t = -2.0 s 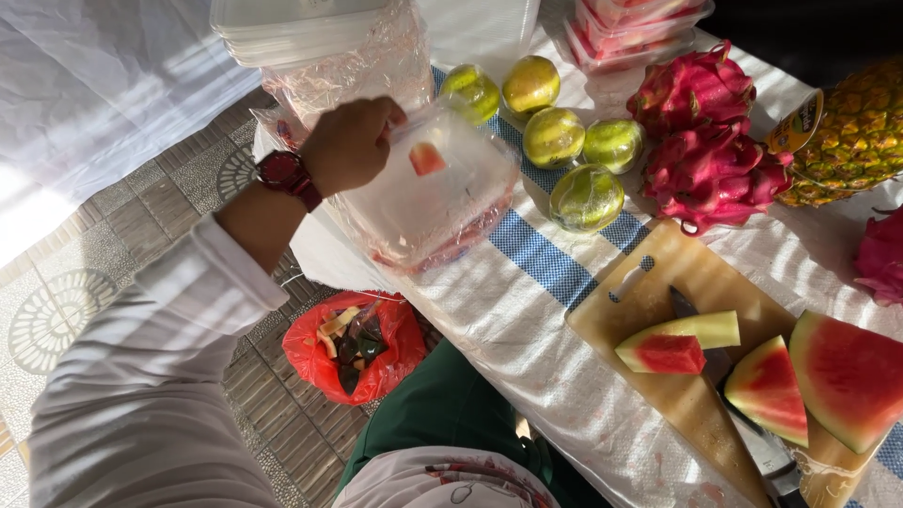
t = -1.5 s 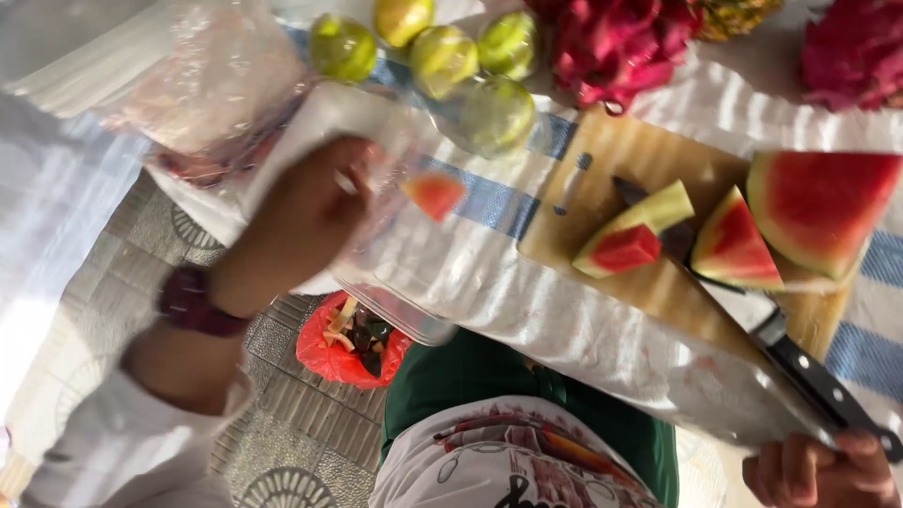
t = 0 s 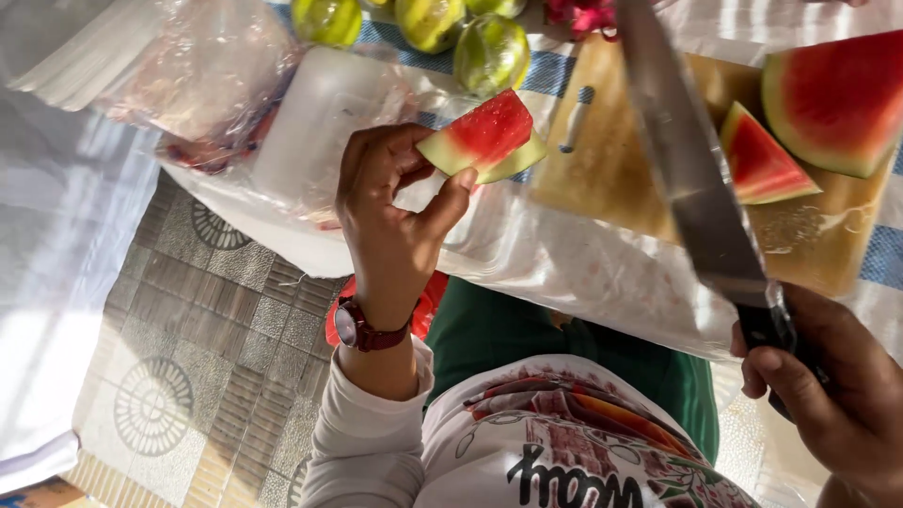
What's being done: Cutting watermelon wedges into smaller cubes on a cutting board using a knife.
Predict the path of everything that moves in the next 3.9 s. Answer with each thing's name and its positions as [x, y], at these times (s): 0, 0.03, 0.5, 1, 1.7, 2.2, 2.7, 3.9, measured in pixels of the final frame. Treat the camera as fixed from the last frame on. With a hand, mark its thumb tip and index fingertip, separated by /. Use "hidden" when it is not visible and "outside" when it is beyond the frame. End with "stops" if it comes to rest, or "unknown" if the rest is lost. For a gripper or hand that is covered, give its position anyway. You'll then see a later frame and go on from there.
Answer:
black-handled kitchen knife: [713, 226] [687, 226] [584, 276] [573, 285] [661, 207] hidden hidden [899, 162]
partly cut watermelon slice with rind: [483, 144] [475, 146] [429, 171] [423, 171] [278, 233] [363, 314] hidden hidden
small watermelon wedge: [759, 162] [759, 162] [759, 162] [759, 162] [759, 162] [759, 162] [759, 162] [766, 183]
left hand: [465, 168]/[433, 137] [460, 170]/[429, 141] [433, 193]/[392, 168] [428, 195]/[391, 172] [254, 260]/[220, 244] [335, 321]/[334, 337] [515, 263]/[508, 229] [736, 138]/[739, 147]
right hand: [763, 359]/[759, 286] [752, 363]/[748, 284] [665, 372]/[660, 296] [669, 386]/[644, 306] [704, 338]/[699, 254] unknown

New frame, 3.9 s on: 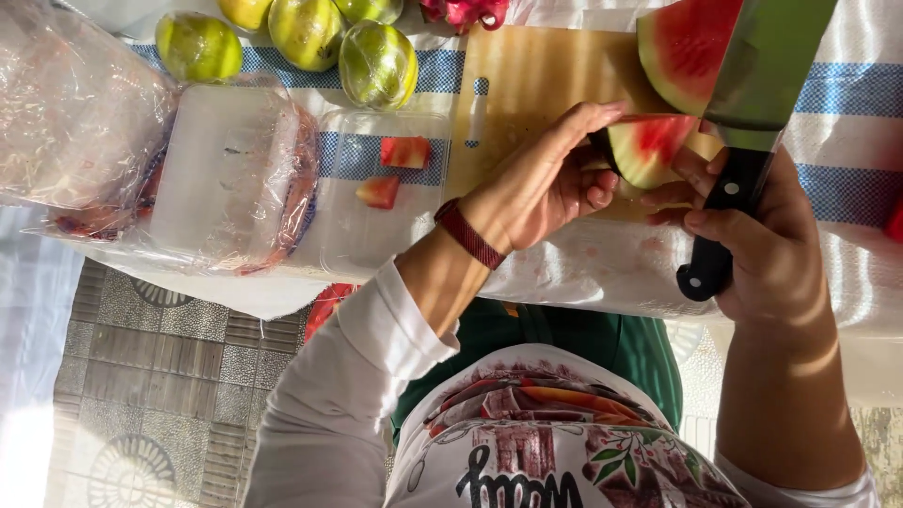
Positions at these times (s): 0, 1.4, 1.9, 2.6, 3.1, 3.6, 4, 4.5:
black-handled kitchen knife: [755, 106] [667, 257] [694, 248] [687, 258] [688, 251] [691, 244] [697, 244] [701, 243]
small watermelon wedge: [649, 147] [517, 117] [552, 111] [534, 106] [539, 119] [541, 122] [530, 128] [525, 133]
left hand: [604, 111]/[619, 116] [461, 101]/[485, 58] [555, 147]/[479, 55] [574, 157]/[480, 54] [521, 138]/[507, 69] [464, 115]/[508, 60] [492, 127]/[510, 69] [472, 100]/[532, 98]
right hand: [693, 225]/[711, 152] [739, 326]/[740, 287] [756, 310]/[754, 274] [747, 325]/[751, 282] [738, 313]/[741, 271] [747, 307]/[751, 268] [750, 308]/[756, 268] [750, 304]/[767, 266]

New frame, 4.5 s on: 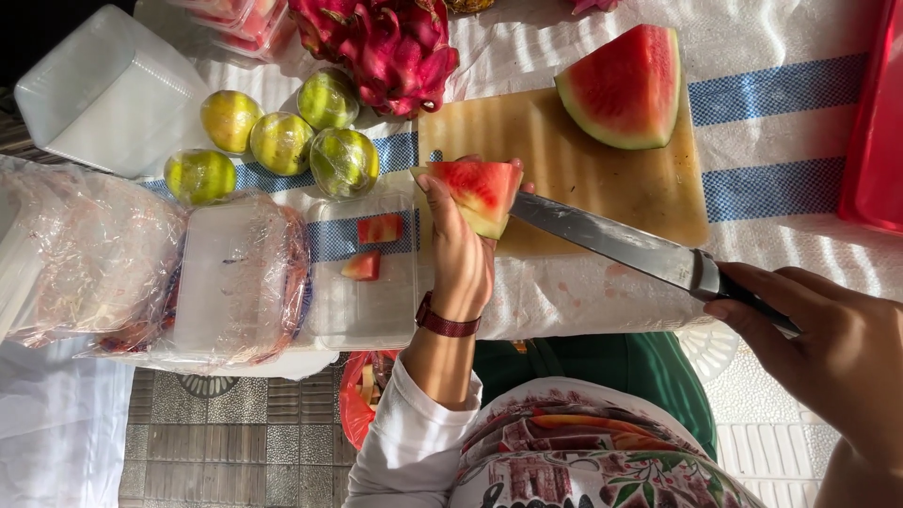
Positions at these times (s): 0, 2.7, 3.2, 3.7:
black-handled kitchen knife: [656, 258] hidden hidden [676, 166]
small watermelon wedge: [476, 192] [523, 207] [507, 211] [462, 208]
left hand: [418, 177]/[475, 162] [475, 217]/[486, 148] [441, 157]/[473, 132] [425, 157]/[484, 200]

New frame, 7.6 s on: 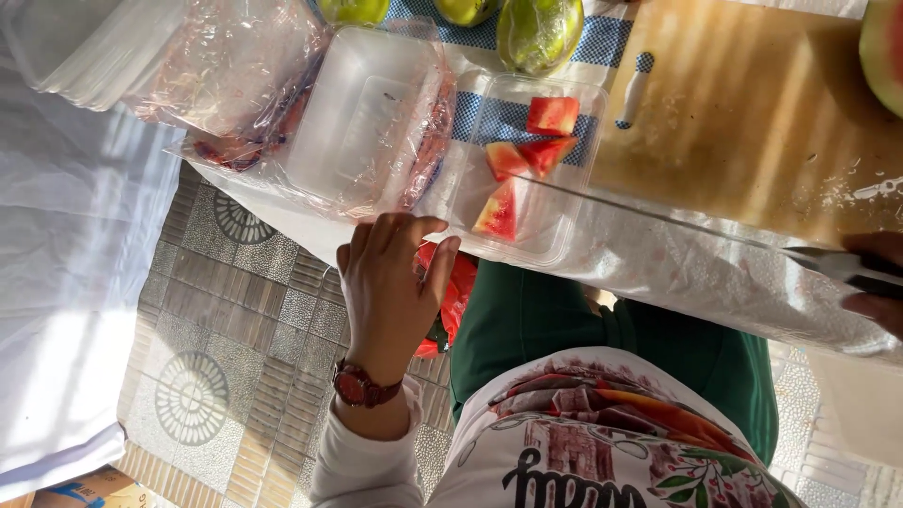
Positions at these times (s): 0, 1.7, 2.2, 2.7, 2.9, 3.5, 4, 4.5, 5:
black-handled kitchen knife: [720, 233] hidden outside outside outside outside [899, 182] [884, 200] [847, 208]
large watermelon wedge: [885, 54] [885, 54] [885, 54] [884, 64] [778, 114] [739, 163] [755, 162] [770, 159] [770, 171]
left hand: [453, 243]/[440, 233] [493, 253]/[479, 203] outside/[897, 43] outside [893, 181]/[786, 78] [771, 220]/[694, 117] [771, 225]/[699, 113] [769, 230]/[736, 48] [749, 240]/[725, 70]

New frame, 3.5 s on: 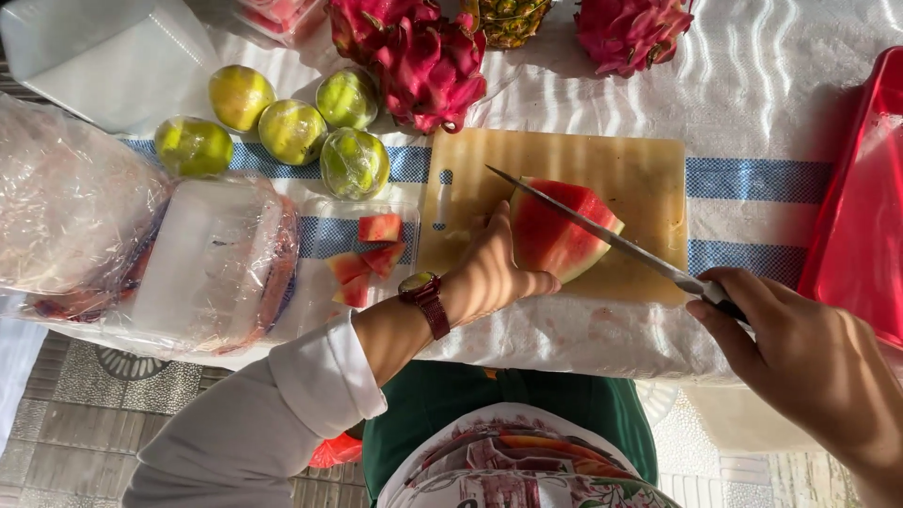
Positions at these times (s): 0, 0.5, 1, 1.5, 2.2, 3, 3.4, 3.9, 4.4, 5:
black-handled kitchen knife: [635, 251] [626, 241] [626, 254] [617, 259] [724, 228] [727, 283] [689, 288] [687, 287] [686, 284] [707, 275]
large watermelon wedge: [562, 229] [570, 227] [574, 225] [577, 234] [593, 204] [595, 112] [589, 114] [588, 111] [608, 145] [634, 152]
left hand: [565, 280]/[500, 207] [562, 285]/[500, 205] [560, 289]/[495, 164] [547, 300]/[498, 177] [504, 209]/[511, 171] [549, 61]/[565, 71] [552, 55]/[557, 54] [546, 43]/[546, 71] [572, 78]/[608, 77] [577, 103]/[589, 117]
right hand: [702, 310]/[713, 289] [693, 299]/[713, 291] [677, 298]/[696, 296] [659, 301]/[672, 301] [737, 316]/[756, 321] [760, 349]/[757, 326] [739, 354]/[743, 323] [737, 355]/[743, 325] [731, 346]/[742, 330] [749, 336]/[762, 317]

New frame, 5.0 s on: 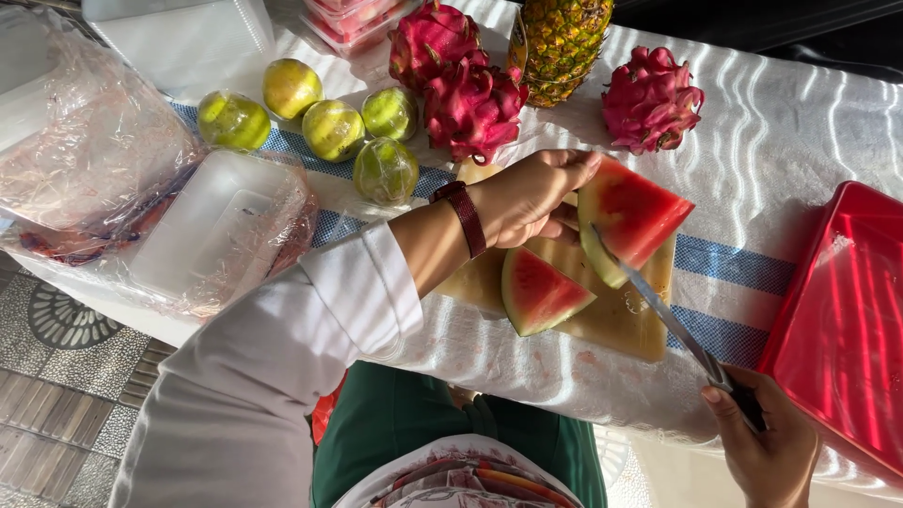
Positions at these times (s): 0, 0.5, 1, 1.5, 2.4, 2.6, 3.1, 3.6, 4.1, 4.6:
black-handled kitchen knife: [680, 332] [682, 317] [669, 317] [658, 308] [693, 341] [681, 335] [659, 314] [730, 307] [524, 352] [501, 371]
large watermelon wedge: [629, 216] [641, 213] [636, 230] [626, 237] [579, 212] [583, 221] [590, 243] [474, 188] [353, 274] [344, 290]
left hand: [601, 156]/[606, 172] [601, 154]/[607, 177] [597, 175]/[615, 201] [582, 208]/[600, 217] [568, 142]/[586, 157] [572, 150]/[589, 166] [581, 177]/[592, 202] [436, 134]/[456, 133] [355, 241]/[339, 203] [350, 257]/[331, 217]
right hand: [710, 391]/[722, 377] [708, 381]/[723, 367] [693, 374]/[711, 359] [680, 363]/[694, 346] [742, 407]/[740, 383] [729, 400]/[731, 373] [706, 373]/[707, 341] [735, 366]/[723, 341] [581, 389]/[530, 315] [537, 386]/[485, 326]

